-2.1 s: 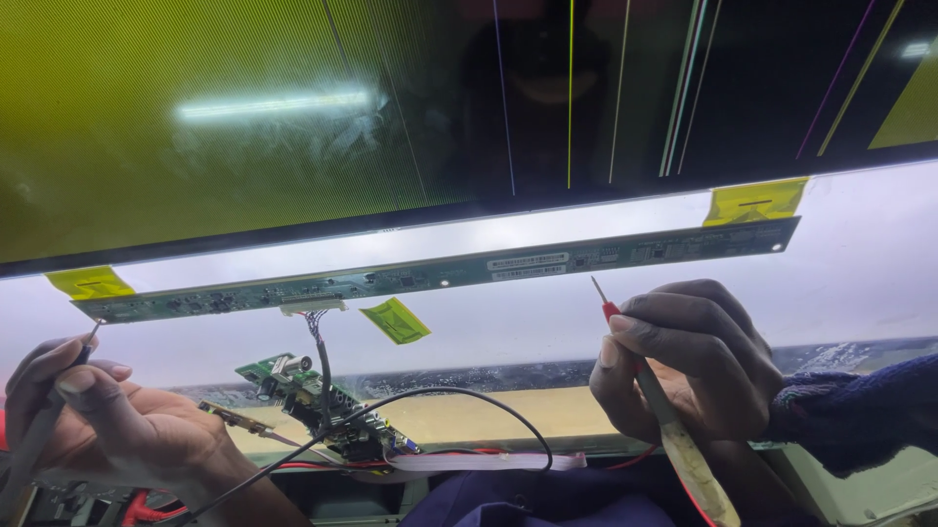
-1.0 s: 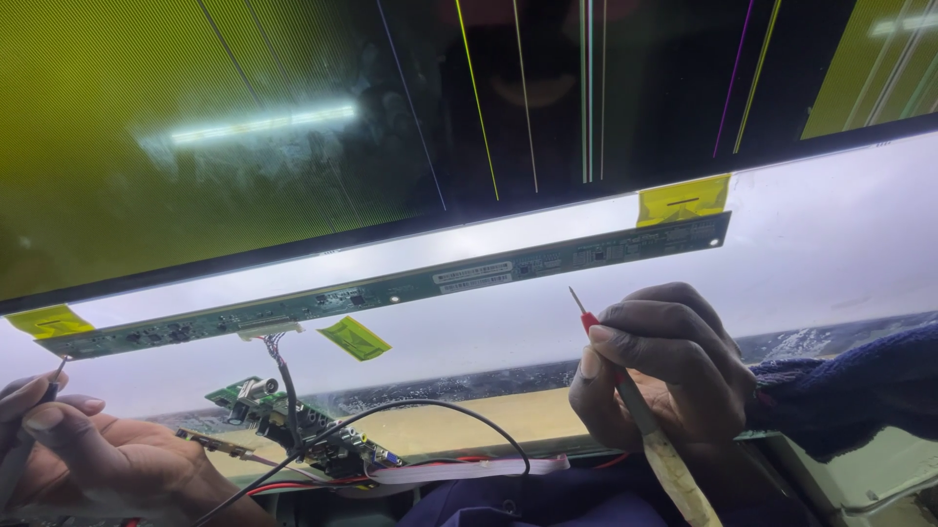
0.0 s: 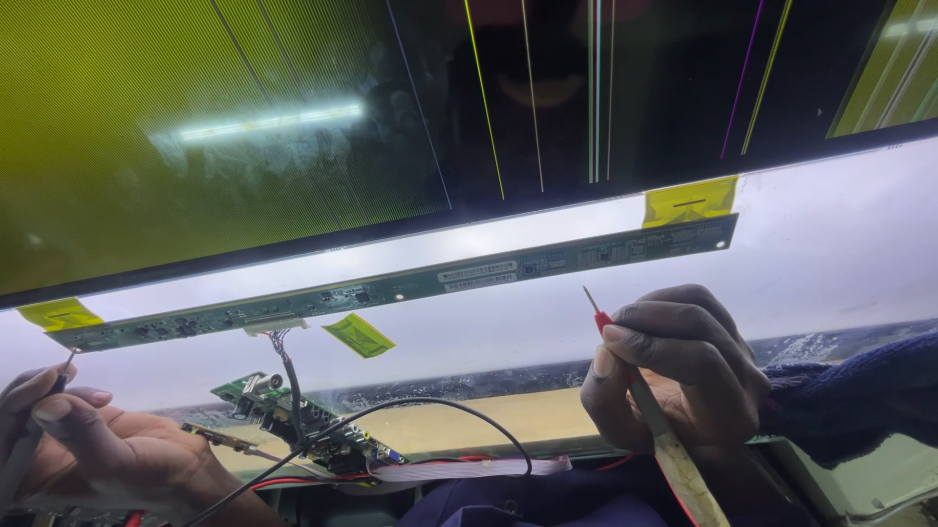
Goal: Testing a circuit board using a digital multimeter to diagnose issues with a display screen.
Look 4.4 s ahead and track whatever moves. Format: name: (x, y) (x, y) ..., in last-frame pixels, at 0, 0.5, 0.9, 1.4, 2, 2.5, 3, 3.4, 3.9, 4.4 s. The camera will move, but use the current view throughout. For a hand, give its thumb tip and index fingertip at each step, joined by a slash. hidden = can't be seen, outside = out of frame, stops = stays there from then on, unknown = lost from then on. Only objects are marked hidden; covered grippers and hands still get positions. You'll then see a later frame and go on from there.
red multimeter probe with taped handle: (654, 414) (653, 413) (653, 414) (681, 418) (716, 405) (721, 405) (702, 399) (699, 387) (691, 389) hidden
gray multimeter probe with black lead: (26, 445) (27, 445) (26, 448) (38, 436) (40, 431) (38, 438) (42, 440) (39, 438) (11, 479) (10, 471)
left hand: (42, 395)/(51, 379) (41, 398)/(52, 380) (43, 398)/(54, 384) (53, 404)/(70, 373) (43, 409)/(79, 367) (45, 409)/(76, 371) (50, 408)/(75, 374) (49, 405)/(79, 374) (80, 407)/(87, 428) (38, 391)/(43, 372)
right hand: (609, 336)/(614, 335) (606, 335)/(614, 335) (609, 333)/(616, 335) (638, 338)/(644, 341) (673, 324)/(687, 328) (677, 324)/(689, 328) (660, 313)/(679, 318) (661, 300)/(678, 303) (656, 307)/(667, 292) (548, 417)/(555, 425)

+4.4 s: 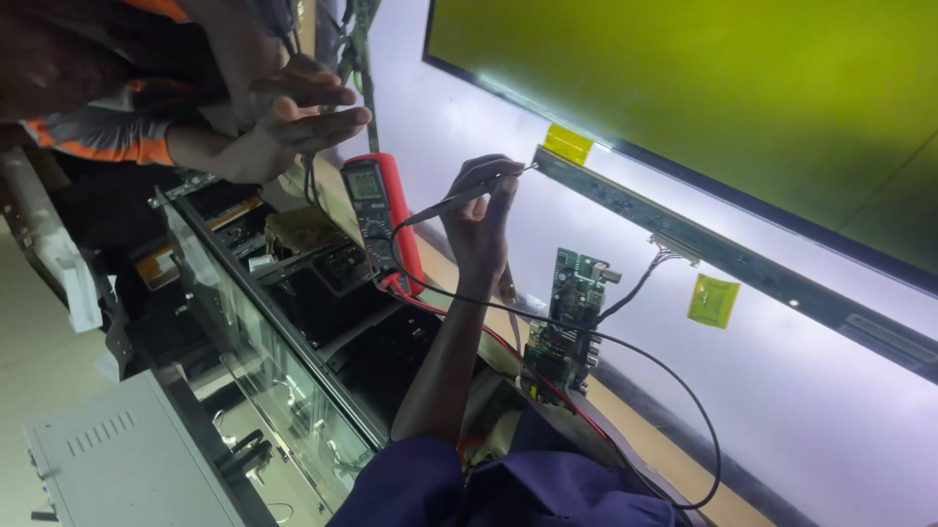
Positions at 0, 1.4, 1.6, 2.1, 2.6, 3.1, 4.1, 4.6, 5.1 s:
red multimeter probe with taped handle: hidden outside outside outside outside (889, 515) (756, 403) (755, 413) (758, 412)
gray multimeter probe with black lead: (459, 199) (442, 202) (440, 201) (447, 196) (449, 192) (447, 195) (454, 193) (449, 198) (448, 198)
left hand: (516, 173)/(519, 164) (497, 178)/(500, 173) stops
right hand: (825, 478)/(839, 488) outside outside outside outside (895, 454)/outside (751, 330)/(761, 342) stops

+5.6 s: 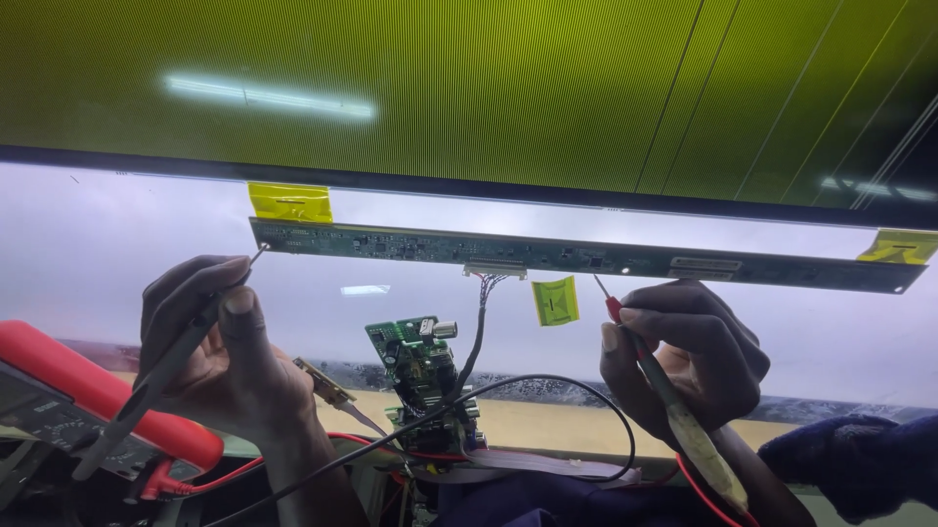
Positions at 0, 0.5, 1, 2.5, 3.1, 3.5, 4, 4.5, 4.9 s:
red multimeter probe with taped handle: (670, 397) (664, 391) (662, 391) (654, 392) (641, 389) (636, 383) (634, 382) (609, 387) (501, 361)
gray multimeter probe with black lead: (169, 365) (167, 364) (166, 363) (149, 367) (141, 371) stops
left hand: (241, 284)/(241, 276) (242, 283)/(241, 275) (236, 282)/(242, 272) (220, 285)/(234, 273) (210, 288)/(225, 271) (206, 286)/(223, 268) stops
right hand: (618, 311)/(632, 323) (608, 314)/(627, 321) (604, 316)/(625, 321) (607, 320)/(626, 324) (598, 324)/(623, 322) (596, 319)/(618, 317) (593, 317)/(621, 317) (573, 330)/(599, 318) (469, 283)/(485, 286)

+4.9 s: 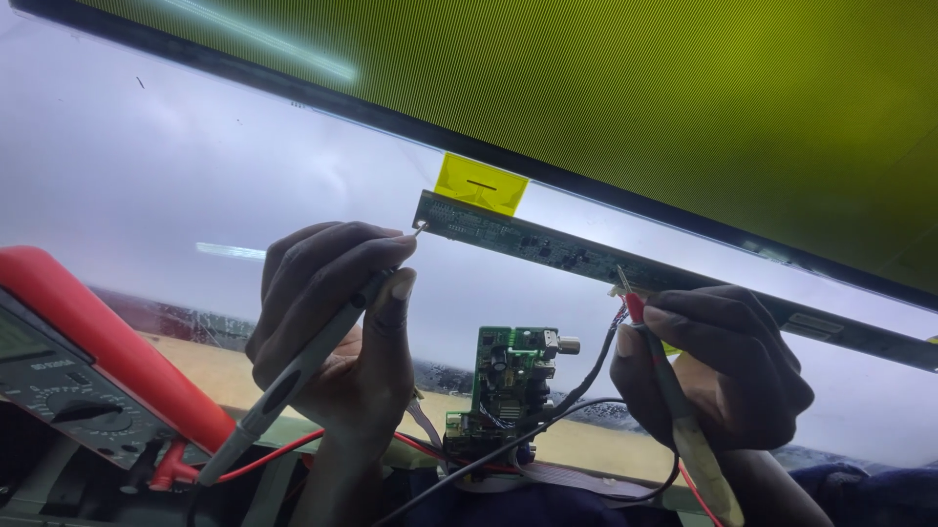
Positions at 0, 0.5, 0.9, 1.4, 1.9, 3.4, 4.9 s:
red multimeter probe with taped handle: (676, 401) (667, 395) (660, 386) (678, 315) (664, 404) (671, 414) (661, 407)
gray multimeter probe with black lead: (308, 359) (308, 362) (313, 362) (331, 349) (317, 365) (316, 355) (319, 353)
left hand: (401, 270)/(405, 250) (397, 272)/(407, 253) (380, 284)/(387, 271) (382, 287)/(385, 277) (401, 278)/(400, 266) (406, 264)/(411, 248) (408, 265)/(415, 252)
right hand: (635, 314)/(662, 321) (627, 308)/(642, 316) (617, 313)/(636, 321) (638, 283)/(649, 293) (617, 303)/(643, 314) (621, 329)/(642, 339) (606, 327)/(628, 339)

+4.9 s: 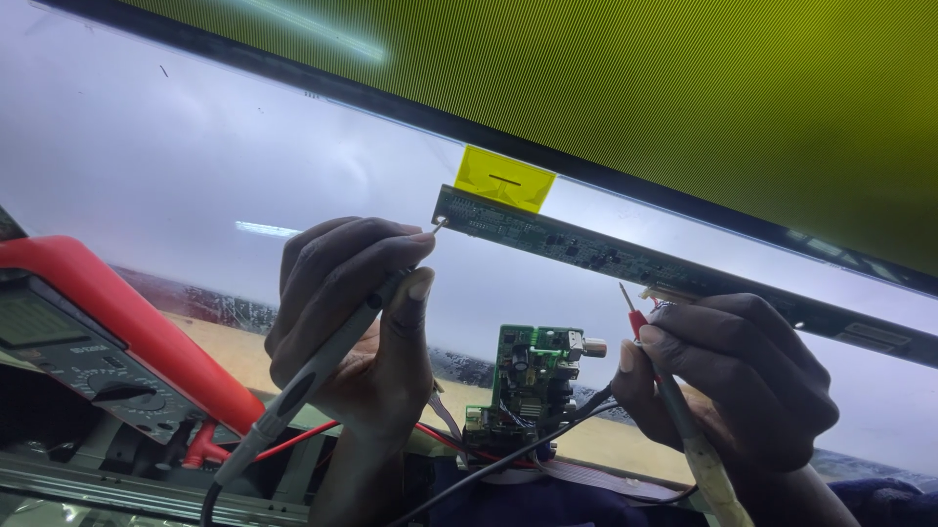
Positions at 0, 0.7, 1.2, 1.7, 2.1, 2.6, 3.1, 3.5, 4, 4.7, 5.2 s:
red multimeter probe with taped handle: (684, 422) (680, 424) (678, 391) (676, 367) (673, 371) (672, 373) (677, 455) (678, 446) (676, 444) (680, 444) (680, 405)
gray multimeter probe with black lead: (322, 359) (325, 371) (342, 358) (335, 360) (330, 362) (335, 354) (310, 387) (300, 383) (304, 380) (303, 381) (322, 375)
left hand: (415, 268)/(424, 253) (412, 283)/(422, 261) (405, 295)/(394, 282) (393, 296)/(384, 284) (387, 302)/(385, 286) (393, 296)/(391, 280) (406, 290)/(411, 271) (406, 282)/(411, 264) (404, 283)/(408, 262) (403, 287)/(408, 266) (394, 306)/(385, 296)

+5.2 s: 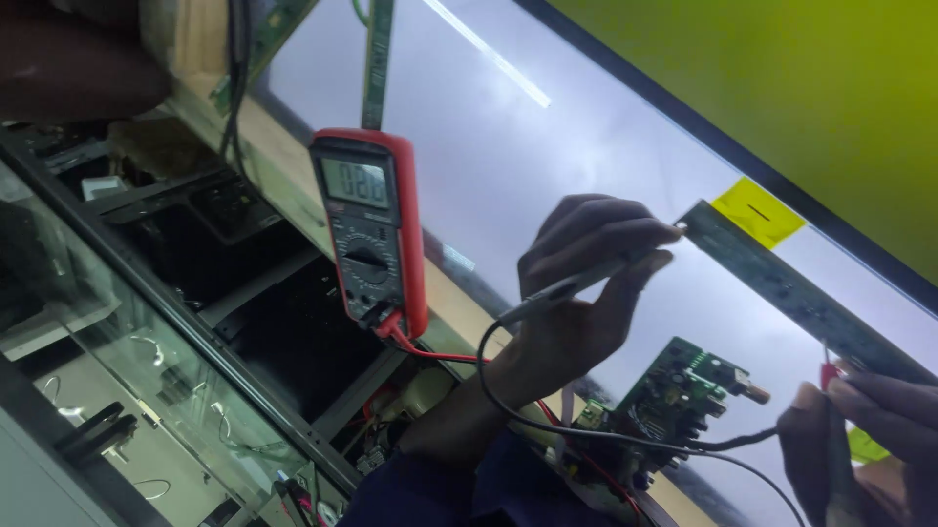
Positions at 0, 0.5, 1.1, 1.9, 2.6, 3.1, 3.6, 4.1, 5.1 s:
red multimeter probe with taped handle: (840, 465) (843, 462) (867, 493) (840, 467) (848, 492) (856, 491) (856, 487) (869, 499) (868, 494)
left hand: (665, 252)/(670, 239) (663, 259)/(669, 244) (687, 247)/(689, 237) (655, 256)/(662, 241) (678, 251)/(686, 243) (687, 246)/(687, 236) stops
right hand: (795, 380)/(836, 386) (804, 387)/(839, 387) (832, 372)/(849, 394) (796, 392)/(844, 385) (822, 372)/(839, 395) (822, 383)/(841, 409) (818, 384)/(841, 412) (835, 398)/(853, 423) (838, 392)/(854, 420)

